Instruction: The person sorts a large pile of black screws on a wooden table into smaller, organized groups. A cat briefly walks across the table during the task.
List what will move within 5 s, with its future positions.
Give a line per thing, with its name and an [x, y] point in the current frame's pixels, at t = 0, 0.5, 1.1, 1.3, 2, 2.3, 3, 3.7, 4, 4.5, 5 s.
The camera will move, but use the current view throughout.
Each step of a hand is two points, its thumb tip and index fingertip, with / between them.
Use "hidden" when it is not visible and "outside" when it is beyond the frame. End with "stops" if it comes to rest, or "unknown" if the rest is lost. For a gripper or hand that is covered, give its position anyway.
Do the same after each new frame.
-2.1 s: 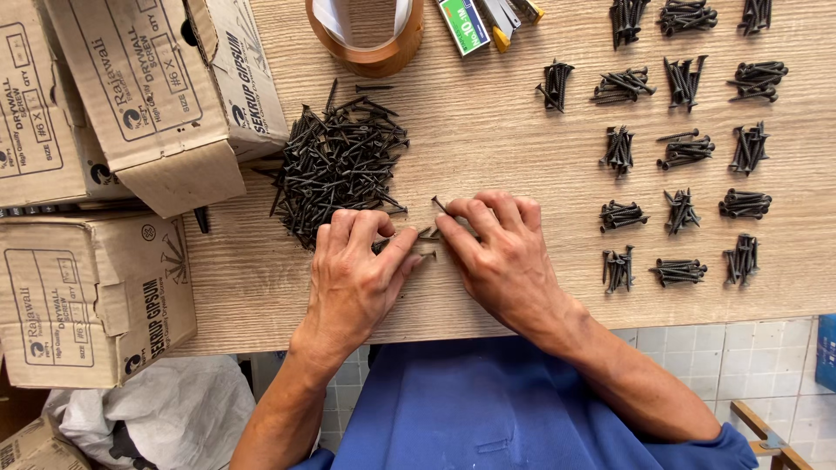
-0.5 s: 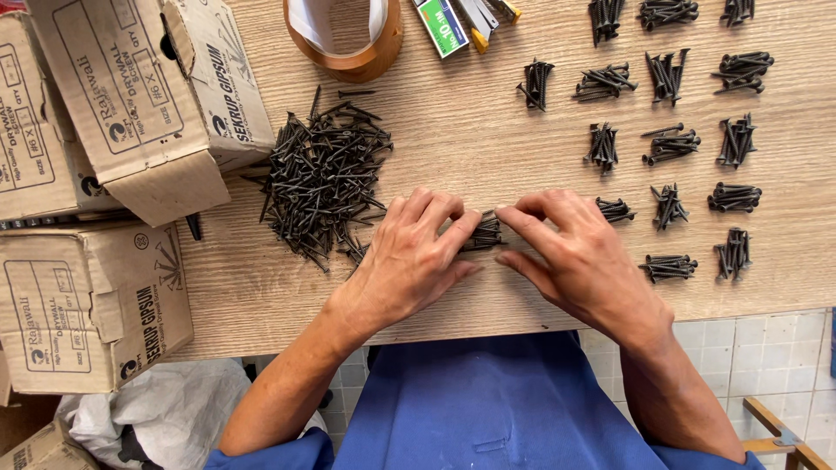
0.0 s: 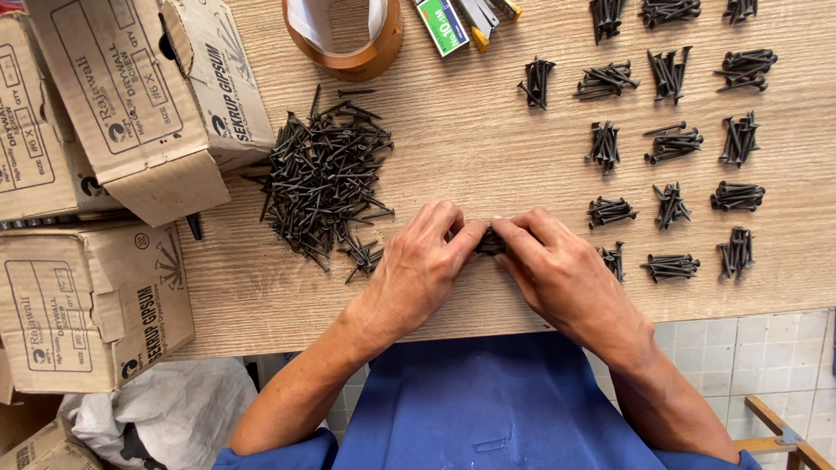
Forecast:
small bunch of black screws: [489, 240] [487, 244] [489, 236] [486, 233] [538, 158] [537, 144] stops
small bunch of black screws: [362, 256] [362, 256] [362, 256] [362, 256] [362, 256] [362, 256] [362, 256] [372, 259] [448, 248] [463, 248] [455, 248]
left hand: [473, 247]/[480, 232] [471, 245]/[485, 241] [472, 249]/[488, 188] [475, 244]/[493, 197] [525, 161]/[533, 143] [530, 155]/[538, 118] [389, 184]/[378, 148] [372, 275]/[375, 260] [436, 261]/[441, 255] [425, 252]/[432, 246] [414, 247]/[417, 241]
right hand: [502, 259]/[491, 227] [493, 257]/[488, 244] [499, 250]/[516, 188] [493, 248]/[485, 219] [543, 168]/[540, 148] [550, 151]/[544, 124] [477, 229]/[481, 203] [392, 255]/[386, 254] [472, 252]/[467, 251] [490, 256]/[489, 246] [497, 261]/[488, 250]

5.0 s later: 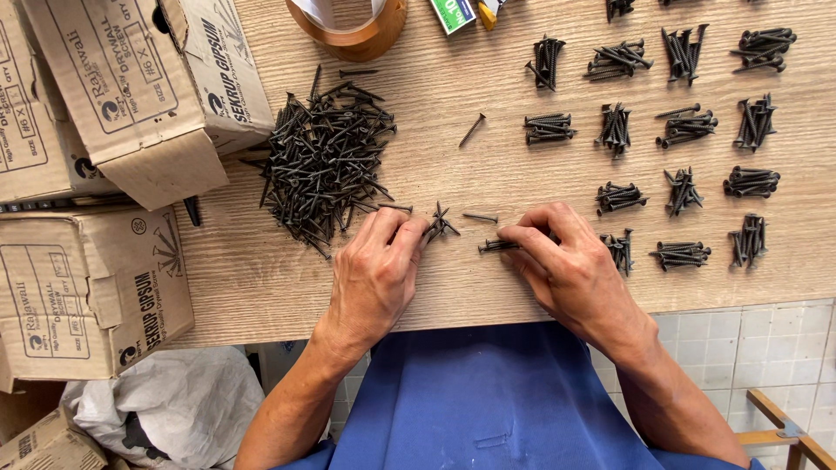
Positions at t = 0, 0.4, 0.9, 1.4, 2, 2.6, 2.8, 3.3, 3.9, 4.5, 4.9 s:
small bunch of black screws: [464, 234] [440, 226] [429, 227] [427, 227] [428, 225] [420, 235] [424, 232] [429, 226] [439, 216] [437, 212] [441, 208]
left hand: [421, 234]/[424, 227] [420, 235]/[424, 227] [411, 238]/[414, 231] [408, 237]/[412, 228] [411, 237]/[414, 227] [411, 250]/[408, 237] [411, 243]/[410, 236] [412, 243]/[411, 241] [419, 222]/[416, 225] [420, 230]/[431, 224] [421, 229]/[432, 216]
right hand: [507, 248]/[498, 237] [497, 228]/[489, 218] [481, 139]/[484, 142] [464, 152]/[463, 152] [489, 257]/[489, 237] [447, 223]/[438, 233] [450, 223]/[449, 234] [453, 223]/[454, 222] [455, 212]/[460, 213] [439, 219]/[448, 213] [444, 222]/[444, 205]

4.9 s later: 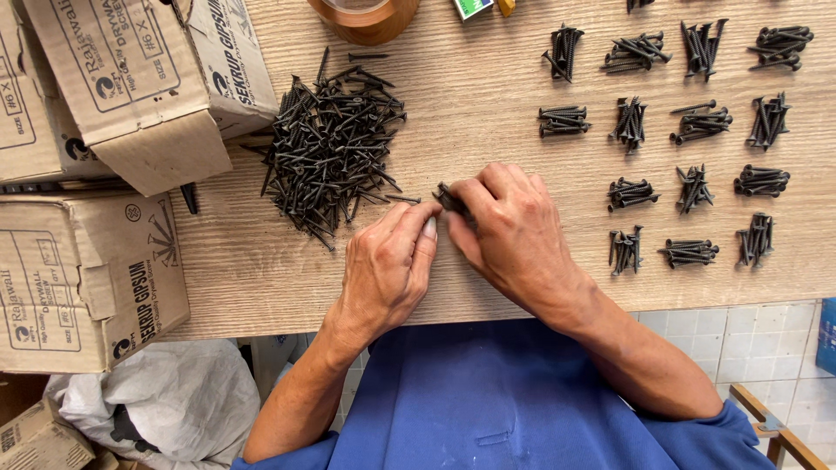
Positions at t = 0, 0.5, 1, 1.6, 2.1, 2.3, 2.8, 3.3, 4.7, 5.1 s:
small bunch of black screws: [451, 200] [500, 229] [516, 228] [560, 188] stops
left hand: [431, 220]/[442, 207] [462, 241]/[452, 213] [506, 248]/[498, 213] [531, 223]/[542, 184] [525, 231]/[540, 183] [525, 233]/[541, 183] [437, 219]/[432, 189] [349, 208]/[338, 173] [450, 241]/[463, 234] [458, 249]/[459, 250]
right hand: [453, 214]/[454, 196] [499, 243]/[492, 214] [518, 238]/[517, 215] [549, 207]/[569, 185] [554, 206]/[573, 188] [555, 204]/[574, 186] [505, 222]/[515, 199] [395, 209]/[371, 179] [498, 241]/[485, 230] [495, 244]/[477, 228]

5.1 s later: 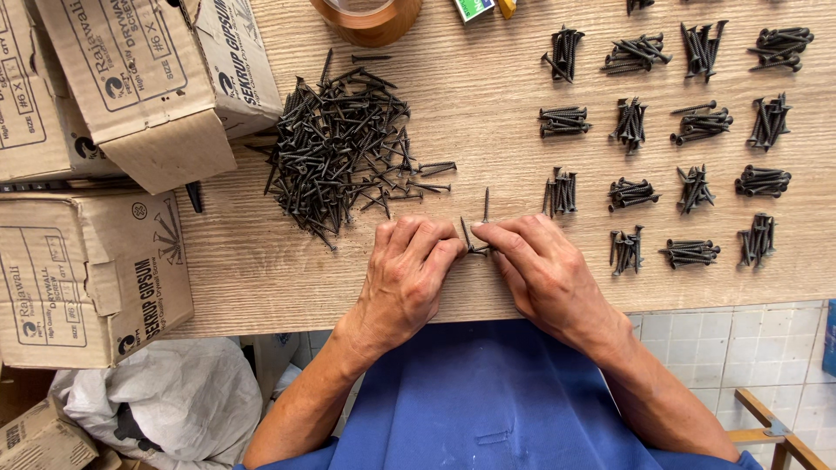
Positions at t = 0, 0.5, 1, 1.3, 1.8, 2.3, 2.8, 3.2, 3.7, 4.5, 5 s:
small bunch of black screws: [475, 245] [475, 254] [474, 258] [475, 255] [476, 255] [478, 258] [467, 260] [469, 259] [462, 258] [463, 248] [469, 251]
left hand: [458, 250]/[459, 251] [441, 256]/[457, 255] [436, 265]/[452, 263] [437, 250]/[463, 242] [437, 250]/[467, 240] [437, 269]/[464, 260] [422, 262]/[458, 239] [423, 261]/[461, 242] [426, 280]/[459, 274] [432, 279]/[467, 266] [402, 262]/[435, 245]
right hand: [495, 246]/[477, 230] [493, 267]/[475, 248] [488, 274]/[477, 252] [498, 259]/[486, 232] [492, 260]/[483, 233] [500, 248]/[482, 223] [487, 263]/[460, 240] [490, 214]/[489, 181] [466, 229]/[440, 215] [471, 245]/[452, 222] [456, 209]/[447, 188]

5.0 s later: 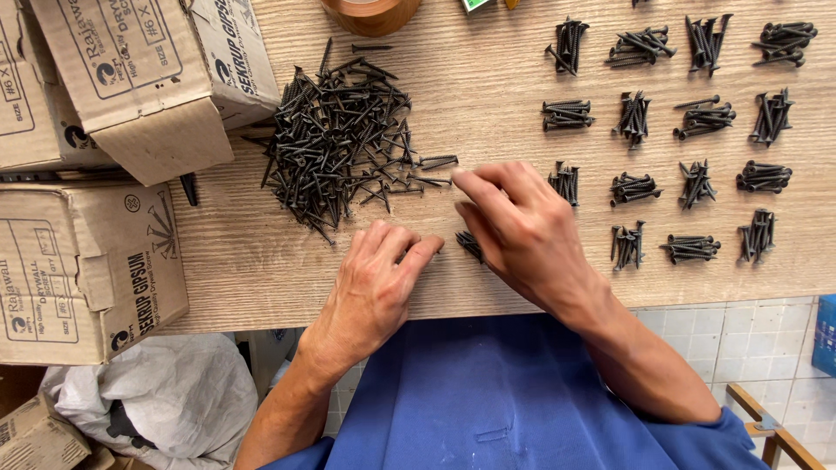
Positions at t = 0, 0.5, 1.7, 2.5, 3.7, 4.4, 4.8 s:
small bunch of black screws: [469, 244] [469, 244] [469, 244] [478, 255] [567, 249] stops
left hand: [406, 256]/[440, 240] [410, 253]/[434, 239] [462, 220]/[474, 211] [471, 251]/[471, 238] [558, 259]/[559, 235] stops
right hand: [462, 202]/[453, 181] [467, 182]/[460, 180] [480, 194]/[467, 171] [486, 255]/[478, 248] [584, 264]/[573, 229] [583, 259]/[576, 235] [580, 258]/[575, 235]

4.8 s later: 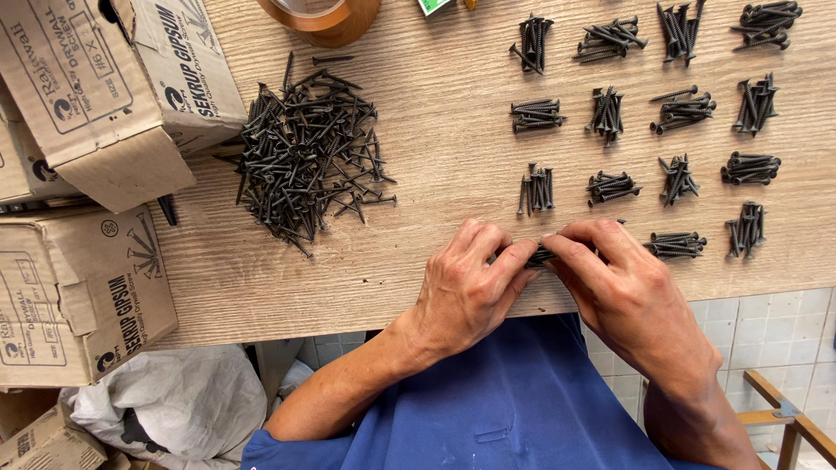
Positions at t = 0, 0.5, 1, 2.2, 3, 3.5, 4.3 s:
small bunch of black screws: hidden hidden [404, 220] [411, 216] [416, 218] [419, 217] [430, 205]
left hand: [536, 266]/[532, 244] [390, 207]/[375, 179] [397, 240]/[407, 228] [408, 241]/[407, 228] [409, 242]/[404, 229] [406, 245]/[403, 231] [414, 252]/[411, 233]
right hand: [554, 263]/[547, 239] [452, 248]/[450, 234] [422, 226]/[411, 203] [435, 199]/[430, 182] [420, 192]/[421, 160] [431, 206]/[410, 177] [437, 216]/[420, 192]

